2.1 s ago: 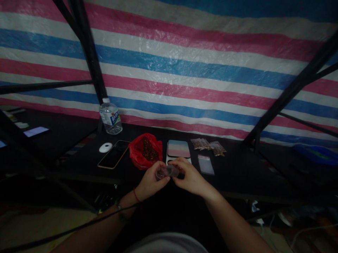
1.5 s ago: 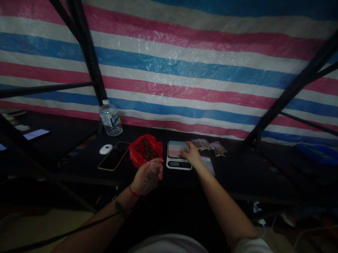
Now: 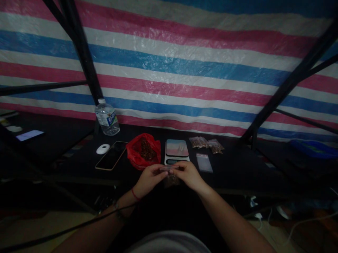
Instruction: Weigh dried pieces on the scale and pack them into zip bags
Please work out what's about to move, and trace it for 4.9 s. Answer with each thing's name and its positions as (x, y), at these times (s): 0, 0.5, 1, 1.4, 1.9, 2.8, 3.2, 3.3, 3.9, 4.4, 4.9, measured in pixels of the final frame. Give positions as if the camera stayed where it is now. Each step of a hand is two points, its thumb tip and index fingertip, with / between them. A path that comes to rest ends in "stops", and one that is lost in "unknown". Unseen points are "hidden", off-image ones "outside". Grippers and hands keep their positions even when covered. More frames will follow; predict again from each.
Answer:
clear zip bag of dried pieces: (171, 176) (170, 173) (170, 174) (169, 177) (170, 176) (200, 140) (200, 142) (198, 142) stops
left hand: (168, 174)/(170, 171) (165, 168)/(164, 167) (164, 169)/(164, 169) (168, 174)/(168, 175) (163, 170)/(163, 171) (163, 168)/(162, 162) (165, 172)/(167, 171) (165, 174)/(168, 175) (150, 152)/(154, 151) (158, 154)/(158, 145) (157, 149)/(156, 148)
right hand: (170, 170)/(171, 171) (173, 165)/(173, 166) (172, 167)/(172, 169) (169, 173)/(168, 174) (173, 169)/(173, 170) (201, 137)/(199, 139) (197, 137)/(199, 138) (194, 138)/(193, 137) (178, 150)/(177, 143) (174, 157)/(172, 148) (177, 155)/(176, 147)

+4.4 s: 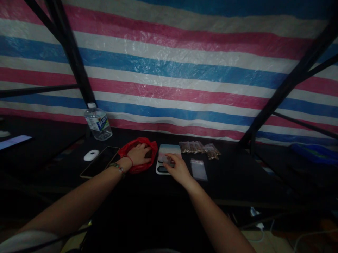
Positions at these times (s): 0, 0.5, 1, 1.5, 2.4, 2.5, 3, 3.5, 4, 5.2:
small clear plastic cup: (170, 160) (172, 159) (171, 159) (154, 158) (140, 152) (140, 152) (142, 153) stops
left hand: (150, 160)/(151, 150) (149, 155)/(148, 153) (147, 149)/(145, 152) (144, 144)/(144, 148) (129, 137)/(131, 138) (130, 137)/(132, 138) (133, 136)/(135, 140) (135, 137)/(136, 139) (135, 137)/(137, 139) (136, 136)/(146, 139)
right hand: (165, 164)/(164, 155) (169, 162)/(169, 154) (169, 162)/(169, 155) (151, 163)/(151, 155) (137, 155)/(138, 149) (137, 155)/(139, 149) (137, 156)/(140, 152) (137, 156)/(140, 152) (139, 154)/(141, 150) (140, 156)/(142, 149)

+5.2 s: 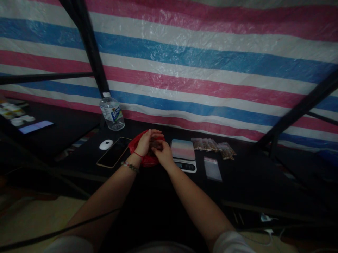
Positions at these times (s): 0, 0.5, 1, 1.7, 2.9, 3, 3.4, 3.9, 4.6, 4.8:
small clear plastic cup: (157, 145) (159, 144) (159, 145) (158, 144) (187, 149) stops
clear zip bag: hidden hidden hidden hidden (209, 162) (208, 162) (212, 165) (183, 182) (175, 180) (176, 178)
left hand: (151, 129)/(160, 132) (145, 126)/(160, 126) (159, 142)/(160, 137) (150, 136)/(152, 133) (162, 158)/(163, 158) (163, 160)/(164, 160) (165, 162)/(166, 162) (173, 184)/(171, 188) (176, 175)/(173, 178) (176, 174)/(174, 181)
right hand: (152, 149)/(154, 142) (154, 147)/(157, 140) (153, 147)/(157, 141) (154, 148)/(157, 139) (204, 167)/(206, 166) (204, 167)/(205, 169) (214, 161)/(212, 163) (183, 170)/(176, 172) (173, 178)/(168, 175) (176, 175)/(171, 177)

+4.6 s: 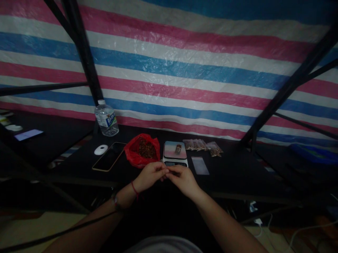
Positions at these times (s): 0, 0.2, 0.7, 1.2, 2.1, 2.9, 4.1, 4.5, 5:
small clear plastic cup: (178, 149) (178, 149) (178, 149) (178, 149) (178, 149) (178, 149) (180, 150) (178, 152) (170, 163)
clear zip bag: (168, 176) (169, 174) (167, 175) (167, 174) (169, 169) (165, 166) (160, 172) (159, 174) (162, 168)
left hand: (169, 171)/(166, 175) (169, 171)/(168, 177) (166, 170)/(165, 178) (165, 180)/(163, 187) (162, 174)/(159, 182) (160, 160)/(159, 152) (165, 181)/(163, 162) (162, 183)/(161, 169) (167, 175)/(165, 158)
right hand: (167, 174)/(162, 172) (169, 171)/(165, 174) (166, 175)/(164, 171) (170, 177)/(167, 180) (176, 171)/(177, 176) (172, 174)/(168, 162) (179, 150)/(179, 145) (177, 155)/(178, 148) (170, 168)/(170, 158)

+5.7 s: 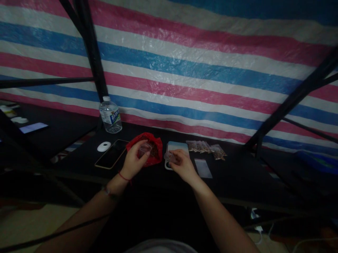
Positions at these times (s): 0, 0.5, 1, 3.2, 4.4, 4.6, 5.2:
small clear plastic cup: (171, 157) (156, 146) (153, 148) (148, 150) (148, 149) (149, 148) (152, 147)
clear zip bag: (144, 150) (136, 147) (135, 149) stops
left hand: (149, 152)/(148, 142) (142, 146)/(141, 147) (138, 143)/(139, 145) (135, 143)/(139, 146) unknown
right hand: (170, 163)/(168, 152) (159, 149)/(154, 148) (156, 151)/(151, 151) (147, 157)/(146, 149) (148, 154)/(144, 150) (149, 155)/(146, 148) (150, 154)/(149, 145)

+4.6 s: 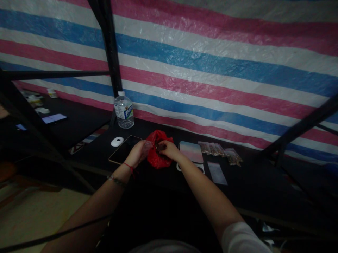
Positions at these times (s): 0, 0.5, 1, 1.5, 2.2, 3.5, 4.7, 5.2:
small clear plastic cup: (161, 147) (166, 147) (176, 149) (198, 149) (200, 154) (200, 154) hidden (188, 171)
clear zip bag: (147, 147) (146, 147) (148, 149) (161, 157) (174, 193) (180, 193) (172, 167) (178, 174)
left hand: (147, 141)/(151, 144) (149, 140)/(151, 141) (158, 148)/(154, 147) (173, 158)/(170, 150) (186, 181)/(191, 181) (179, 186)/(190, 174) (182, 171)/(177, 165) (188, 183)/(184, 171)
right hand: (160, 153)/(158, 146) (162, 153)/(162, 143) (172, 155)/(172, 146) (194, 151)/(195, 144) (184, 184)/(181, 185) (188, 188)/(185, 187) unknown

